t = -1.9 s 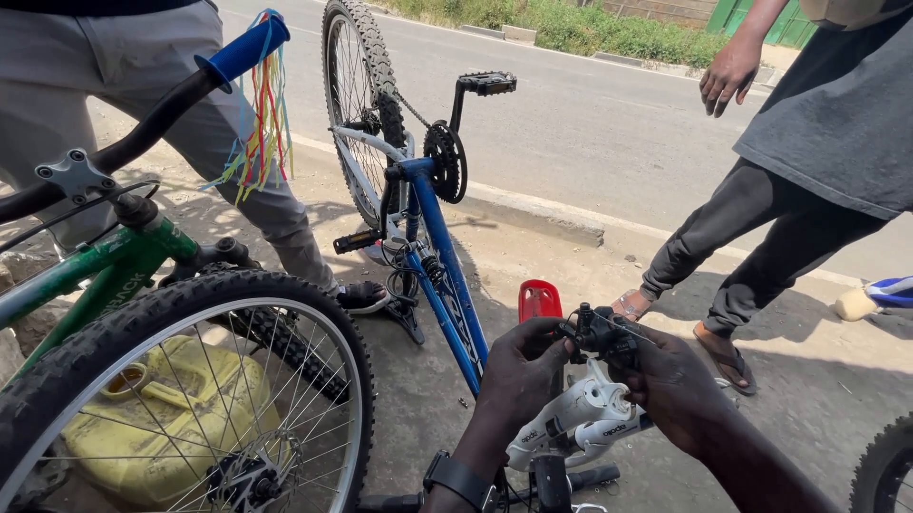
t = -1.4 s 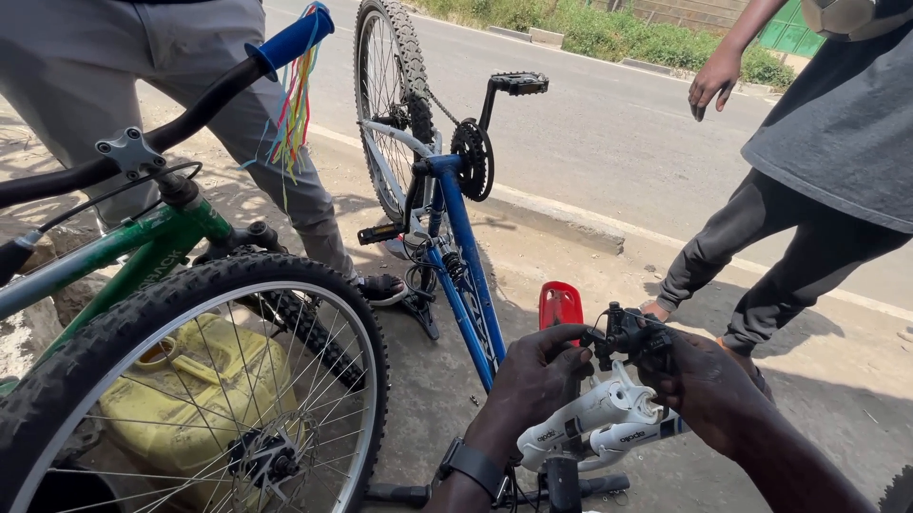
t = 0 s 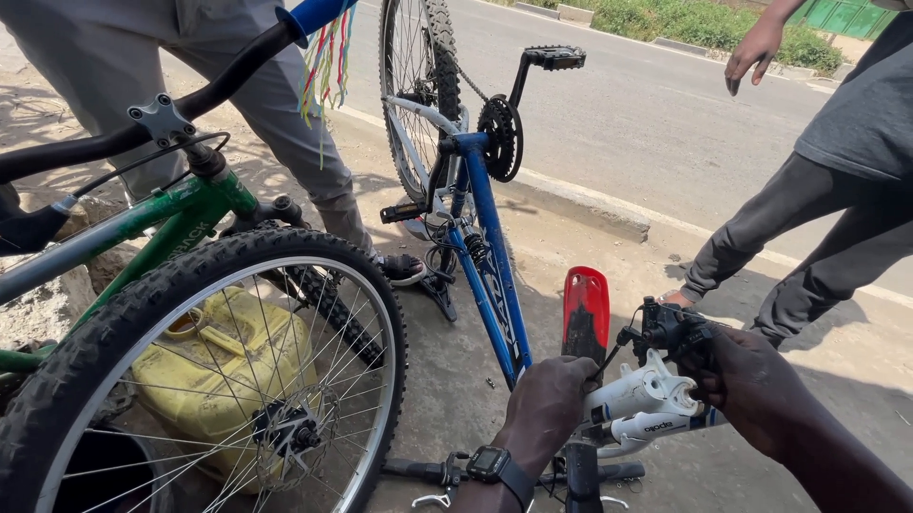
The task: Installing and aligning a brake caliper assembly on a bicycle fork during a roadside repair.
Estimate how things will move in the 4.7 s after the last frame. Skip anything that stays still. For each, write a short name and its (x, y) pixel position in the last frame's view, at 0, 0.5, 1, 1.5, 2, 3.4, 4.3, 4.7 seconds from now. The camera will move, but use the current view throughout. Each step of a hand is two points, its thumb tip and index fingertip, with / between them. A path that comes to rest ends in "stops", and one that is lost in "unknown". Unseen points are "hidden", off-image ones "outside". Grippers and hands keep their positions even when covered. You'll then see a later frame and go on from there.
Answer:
black brake caliper: (671, 331) (650, 344) (633, 339) (636, 339) (642, 336) (678, 346) (697, 353) (695, 353)
metal hex key: hidden hidden hidden hidden hidden (702, 456) (765, 488) (750, 497)
small dark mounting bolts: hidden hidden hidden hidden hidden (671, 434) (742, 436) (726, 444)
left hand: (595, 383)/(591, 386) (575, 397)/(581, 394) (606, 346)/(626, 344) (621, 340)/(632, 333) (625, 335)/(627, 322) (631, 338)/(645, 353) (629, 335)/(644, 363) (641, 348)/(648, 344)
right hand: (691, 320)/(681, 359) (661, 341)/(643, 358) (657, 382)/(647, 374) (653, 338)/(635, 358) (656, 336)/(634, 351) (685, 438)/(655, 410) (764, 445)/(711, 406) (747, 452)/(709, 420)

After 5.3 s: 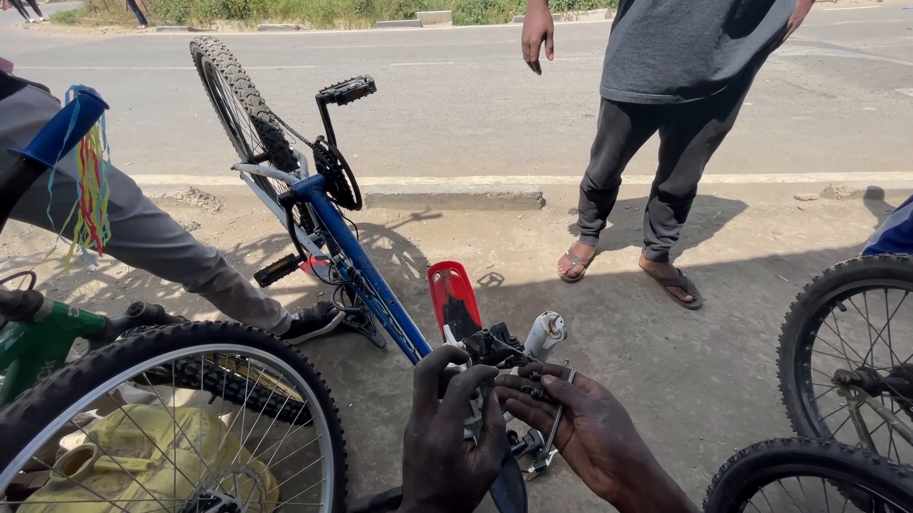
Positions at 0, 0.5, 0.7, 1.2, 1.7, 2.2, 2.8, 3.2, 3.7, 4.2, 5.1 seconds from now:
metal hex key: (558, 416) (578, 442) (584, 453) (584, 455) (590, 459) (587, 459) (586, 456) (591, 461) (590, 459) (591, 458) (582, 445)
small dark mounting bolts: (532, 386) (541, 412) (544, 423) (548, 423) (532, 420) (546, 427) (542, 436) (548, 440) (553, 438) (550, 432) (535, 412)
left hand: (486, 391)/(488, 367) (524, 430)/(521, 402) (535, 442)/(537, 409) (547, 440)/(549, 432) (525, 420)/(532, 419) (536, 429)/(539, 428) (533, 435)/(535, 441) (541, 437)/(549, 439) (565, 460)/(557, 439) (557, 446)/(552, 445) (529, 424)/(531, 414)
right hand: (542, 380)/(523, 371) (560, 405)/(544, 399) (564, 414)/(546, 409) (563, 417)/(546, 414) (566, 420)/(540, 417) (554, 426)/(546, 420) (554, 435)/(548, 433) (555, 436)/(547, 435) (558, 431)/(562, 434) (555, 427)/(556, 433) (548, 409)/(552, 413)

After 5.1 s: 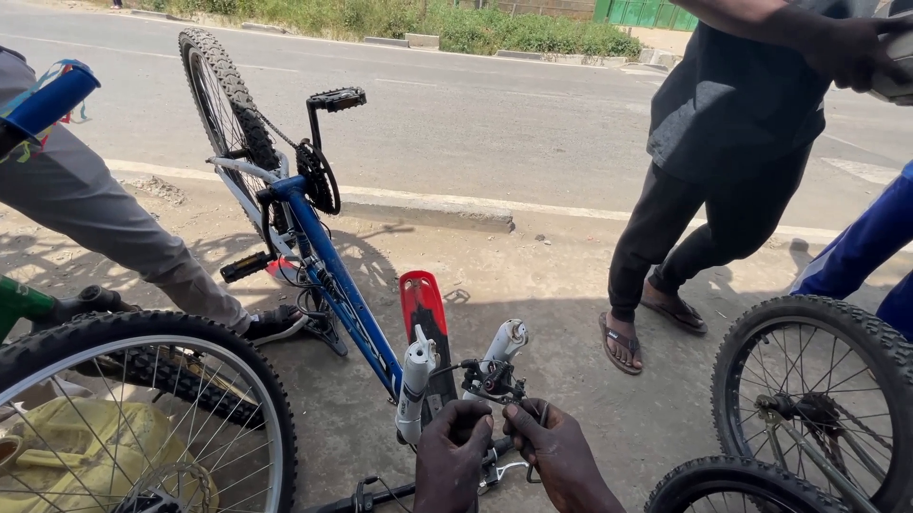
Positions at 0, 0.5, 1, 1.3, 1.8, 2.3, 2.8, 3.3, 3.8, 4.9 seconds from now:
black brake caliper: (494, 380) (494, 380) (453, 371) (448, 364) (385, 309) (346, 290) (326, 278) (350, 290) (345, 293) (355, 293)
white bicycle fork with red fender: (451, 385) (451, 385) (451, 385) (451, 385) (430, 370) (421, 358) stops
metal hex key: (536, 442) (524, 426) (507, 402) (503, 402) (483, 351) (469, 334) (466, 321) (470, 324) hidden hidden
small dark mounting bolts: (496, 409) (486, 404) (468, 397) (465, 391) hidden hidden hidden hidden hidden hidden
left hand: (490, 419)/(493, 410) (474, 404)/(479, 399) (459, 398)/(468, 387) (458, 394)/(469, 380) (386, 362)/(399, 350) (388, 333)/(400, 323) (380, 328)/(393, 319) (387, 326)/(397, 316) (391, 335)/(402, 324) (396, 332)/(398, 317)
right hand: (508, 407)/(512, 412) (506, 399)/(494, 405) (486, 386)/(481, 378) (476, 385)/(476, 365) (455, 337)/(452, 328) (443, 332)/(439, 324) (435, 320)/(431, 314) (449, 322)/(446, 315) (436, 316)/(416, 328) (440, 318)/(428, 333)

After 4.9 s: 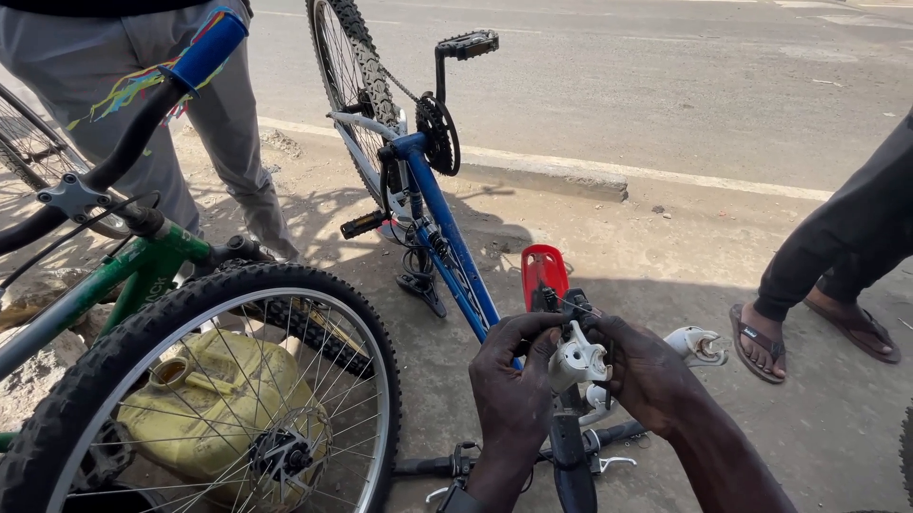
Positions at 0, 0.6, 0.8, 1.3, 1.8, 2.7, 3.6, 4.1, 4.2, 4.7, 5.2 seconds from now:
left hand: (558, 335)/(561, 317) (565, 339)/(569, 322) (568, 337)/(569, 320) (566, 339)/(571, 321) (569, 338)/(578, 327) (569, 336)/(561, 334) (570, 338)/(568, 322) (570, 340)/(570, 312) (568, 343)/(567, 320) (566, 338)/(558, 327) (567, 339)/(565, 324)

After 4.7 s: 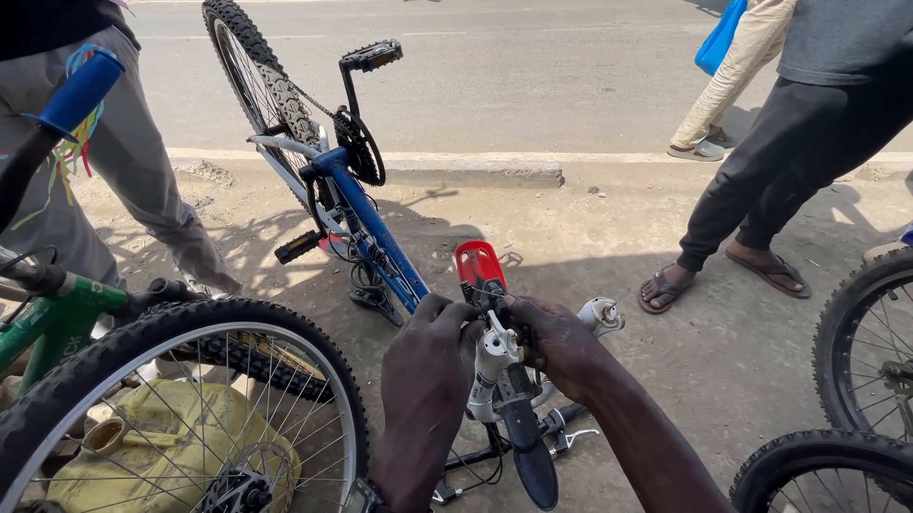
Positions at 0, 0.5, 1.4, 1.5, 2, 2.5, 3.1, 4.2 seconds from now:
white bicycle fork with red fender: (512, 366) (510, 363) (512, 367) (512, 369) (509, 365) (513, 367) (538, 399) (538, 399)
metal hex key: hidden hidden hidden hidden hidden (553, 381) (587, 504) outside
small dark mounting bolts: hidden hidden hidden hidden hidden hidden (565, 470) (560, 491)
left hand: (481, 325)/(475, 315) (483, 326)/(481, 312) (481, 328)/(478, 311) (481, 324)/(480, 313) (478, 326)/(481, 315) (477, 323)/(482, 312) (568, 482)/(567, 457) (561, 511)/(560, 504)
right hand: (507, 296)/(503, 320) (509, 296)/(504, 320) (507, 296)/(503, 317) (505, 295)/(498, 313) (500, 298)/(494, 311) (556, 333)/(519, 322) (598, 468)/(548, 410) (572, 479)/(556, 467)

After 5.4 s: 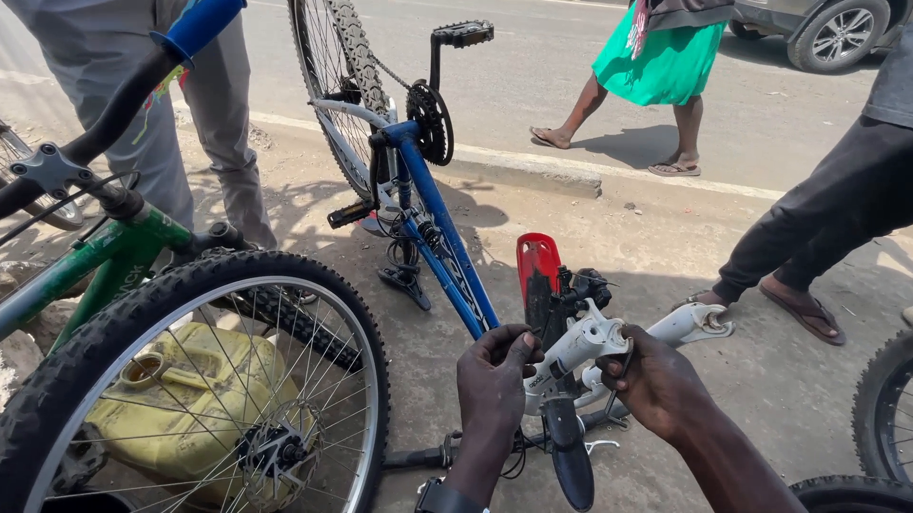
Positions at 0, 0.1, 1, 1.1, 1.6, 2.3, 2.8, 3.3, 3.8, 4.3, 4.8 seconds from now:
black brake caliper: (582, 294) (582, 294) (583, 297) (585, 295) (587, 297) (590, 291) (614, 295) stops
white bicycle fork with red fender: (602, 356) (605, 355) (599, 339) (601, 338) (603, 341) (614, 351) (640, 359) (634, 359) stops
small dark mounting bolts: (536, 335) (536, 331) (550, 326) (552, 323) (553, 325) hidden hidden hidden hidden hidden hidden
left hand: (529, 339)/(533, 333) (532, 332)/(535, 326) (544, 329)/(548, 320) (546, 327)/(548, 319) (548, 329)/(555, 318) (562, 329)/(568, 317) (576, 331)/(580, 320) (572, 326)/(569, 316) (577, 324)/(562, 323) (576, 319)/(568, 329) (577, 321)/(565, 331)
right hand: (615, 328)/(613, 335) (607, 332)/(598, 335) (603, 341)/(595, 329) (595, 360)/(603, 340) (601, 369)/(604, 344) (588, 312)/(570, 307) (585, 310)/(580, 318) stops

